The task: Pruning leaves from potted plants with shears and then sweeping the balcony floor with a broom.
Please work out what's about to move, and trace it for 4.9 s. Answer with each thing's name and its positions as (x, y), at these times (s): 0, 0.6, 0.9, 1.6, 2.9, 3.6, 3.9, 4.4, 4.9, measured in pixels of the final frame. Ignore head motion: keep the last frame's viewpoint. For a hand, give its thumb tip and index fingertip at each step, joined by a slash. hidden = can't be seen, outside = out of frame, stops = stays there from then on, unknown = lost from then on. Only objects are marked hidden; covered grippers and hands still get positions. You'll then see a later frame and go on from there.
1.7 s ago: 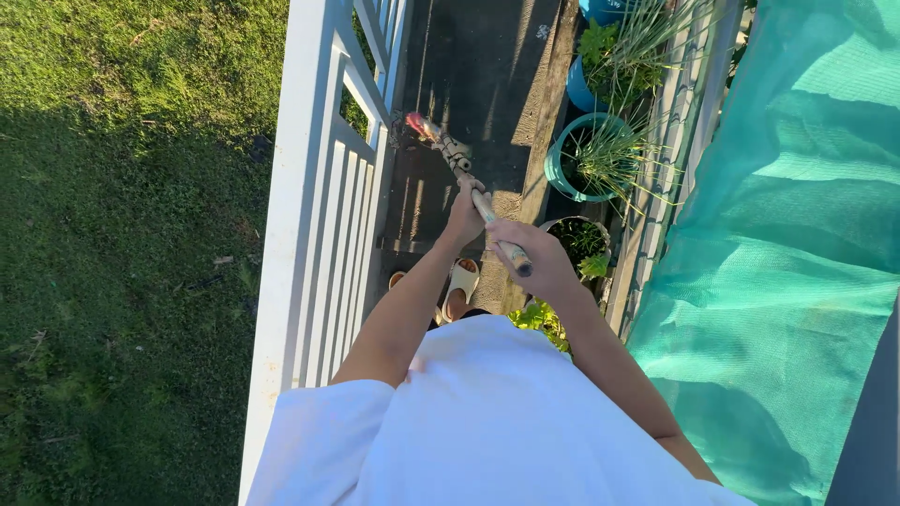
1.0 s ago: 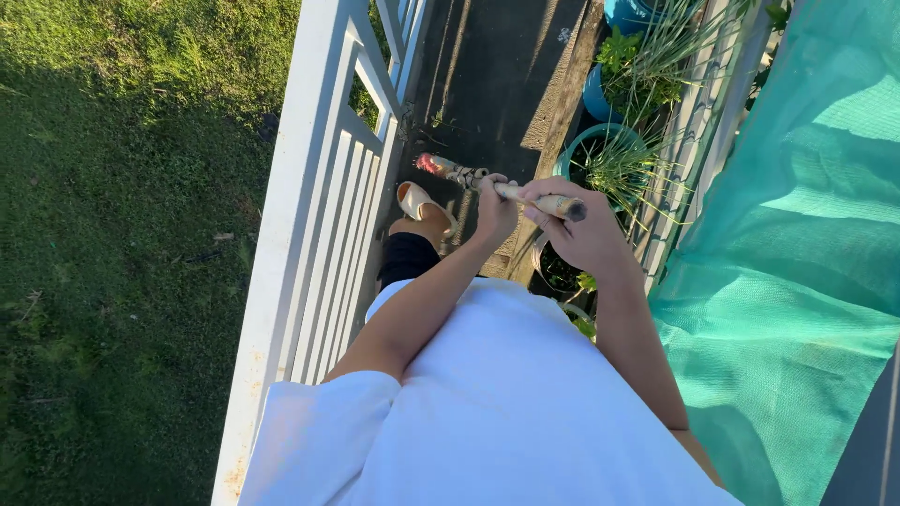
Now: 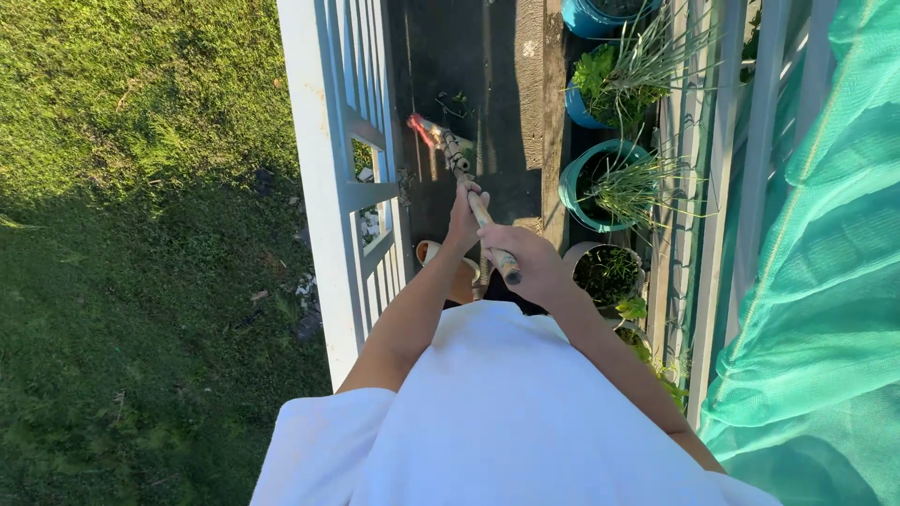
broom with red and green bristles: (464, 176) (467, 132) (484, 69) (557, 185) (526, 97) (518, 68) outside (513, 15) (501, 50)
left hand: (488, 193)/(478, 190) (481, 154)/(472, 150) (503, 106)/(486, 106) (532, 201)/(527, 199) (511, 123)/(510, 108) (517, 87)/(510, 73) (511, 35)/(498, 33) (515, 63)/(510, 59) (540, 82)/(524, 71)
right hand: (490, 261)/(483, 241) (494, 183)/(484, 158) (514, 156)/(512, 137) (480, 151)/(503, 165) (452, 51)/(476, 79) (440, 51)/(467, 75) (436, 12)/(468, 29) (455, 21)/(481, 32) outside

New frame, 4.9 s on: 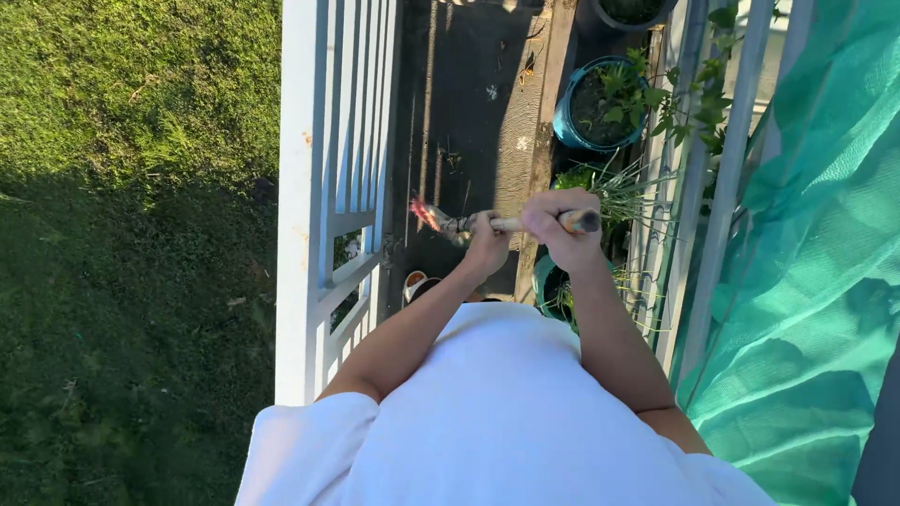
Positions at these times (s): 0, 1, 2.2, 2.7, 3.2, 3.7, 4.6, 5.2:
broom with red and green bristles: (470, 224) (476, 167) (498, 61) (521, 23) outside outside outside outside
left hand: (510, 229)/(497, 217) (490, 194)/(481, 189) (505, 119)/(497, 115) (527, 73)/(516, 71) (526, 43)/(512, 48) outside (511, 2)/outside outside
right hand: (532, 214)/(531, 224) (465, 262)/(484, 264) (469, 136)/(488, 142) (494, 57)/(514, 58) outside outside outside outside

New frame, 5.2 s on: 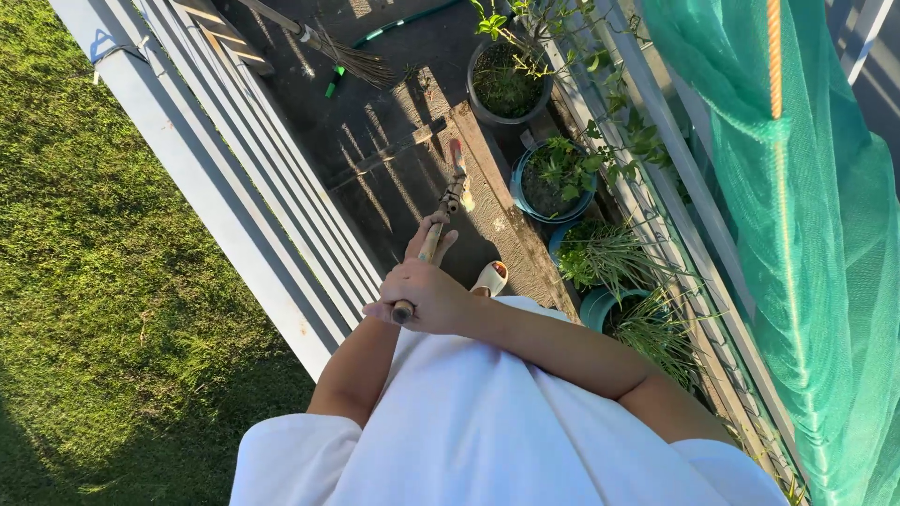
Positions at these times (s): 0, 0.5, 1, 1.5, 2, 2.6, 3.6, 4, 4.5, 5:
broom with red and green bristles: (444, 214) (436, 216) (476, 261) (496, 257) (491, 260) (470, 251) (313, 68) (324, 10) outside outside
left hand: (455, 233)/(445, 222) (449, 234)/(447, 237) (489, 263)/(487, 264) (519, 293)/(520, 290) (503, 299)/(494, 281) (489, 249)/(484, 237) (357, 62)/(350, 66) (365, 19)/(361, 28) outside outside
right hand: (370, 315)/(395, 310) (413, 339)/(428, 326) (504, 370)/(494, 332) (529, 339)/(524, 322) (521, 348)/(513, 327) (510, 279)/(487, 266) (266, 49)/(277, 42) outside outside outside

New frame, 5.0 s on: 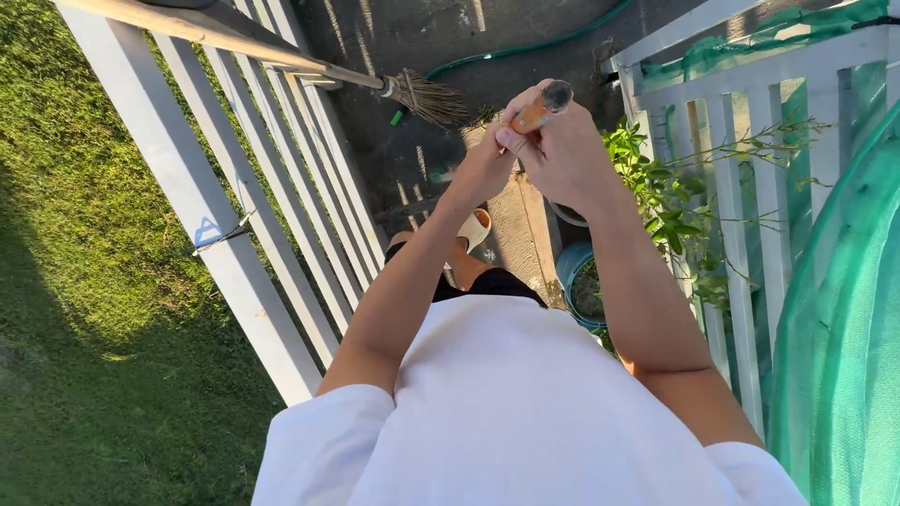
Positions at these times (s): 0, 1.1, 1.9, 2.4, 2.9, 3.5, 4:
broom with red and green bristles: (517, 129) (542, 82) outside outside outside outside outside
left hand: (520, 143)/(511, 134) (548, 101)/(558, 77) (543, 52)/(558, 22) (509, 40)/(518, 16) (586, 7)/outside outside outside
right hand: (500, 136)/(510, 123) (534, 59)/(549, 48) outside outside outside outside outside

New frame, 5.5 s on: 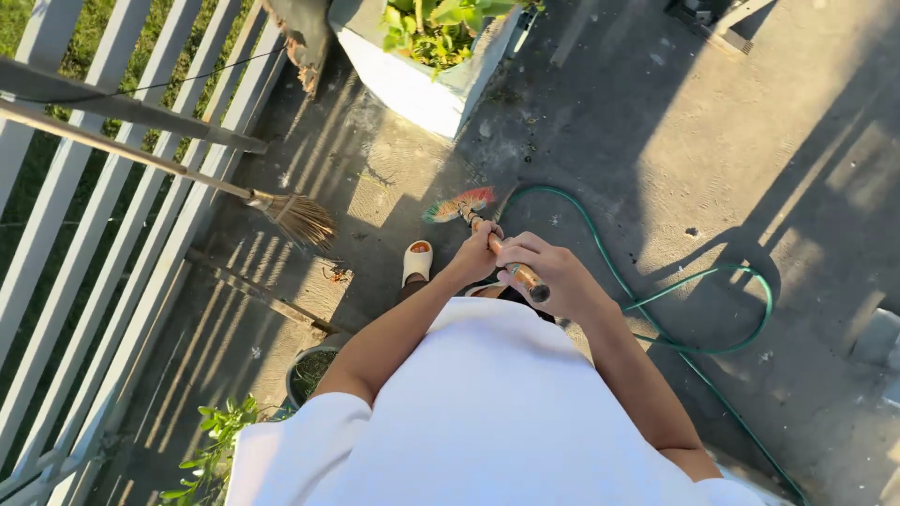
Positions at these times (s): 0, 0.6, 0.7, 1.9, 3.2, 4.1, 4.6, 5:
broom with red and green bristles: (491, 239) (422, 247) (405, 258) (359, 303) (392, 208) (513, 224) (464, 202) (509, 238)
left hand: (509, 252)/(500, 238) (465, 231)/(452, 233) (456, 241)/(441, 244) (397, 279)/(377, 285) (426, 214)/(415, 210) (536, 241)/(518, 236) (478, 208)/(462, 201) (532, 259)/(512, 250)
right hand: (500, 281)/(499, 264) (453, 286)/(440, 282) (449, 301)/(434, 298) (409, 320)/(402, 322) (395, 247)/(389, 238) (546, 301)/(536, 288) (504, 263)/(495, 251) (539, 304)/(536, 294)

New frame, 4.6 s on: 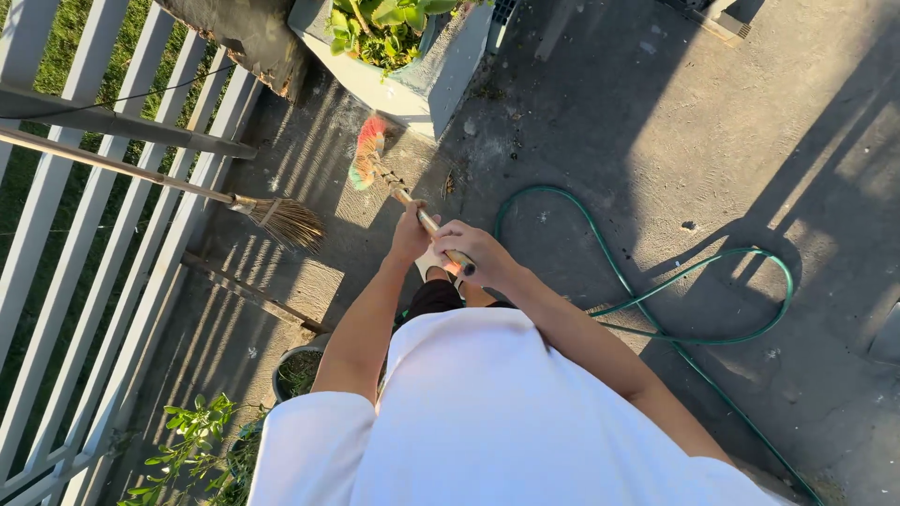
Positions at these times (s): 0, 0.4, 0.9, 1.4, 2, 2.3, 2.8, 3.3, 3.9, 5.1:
broom with red and green bristles: (416, 211) (454, 247) (473, 235) (504, 219) (615, 166) (656, 138) (618, 87) (601, 66) (605, 58) (697, 116)
left hand: (439, 215)/(424, 208) (487, 266)/(470, 257) (499, 254)/(487, 234) (538, 242)/(513, 228) (640, 191)/(617, 178) (674, 162)/(649, 150) (627, 113)/(598, 108) (614, 106)/(590, 102) (616, 97)/(595, 94) (711, 140)/(679, 142)
right hand: (448, 272)/(437, 260) (469, 314)/(464, 305) (476, 302)/(471, 283) (543, 280)/(537, 272) (714, 210)/(709, 201) (732, 199)/(724, 184) (663, 111)/(669, 98) (631, 95)/(637, 78) (624, 96)/(631, 81) (802, 156)/(800, 150)

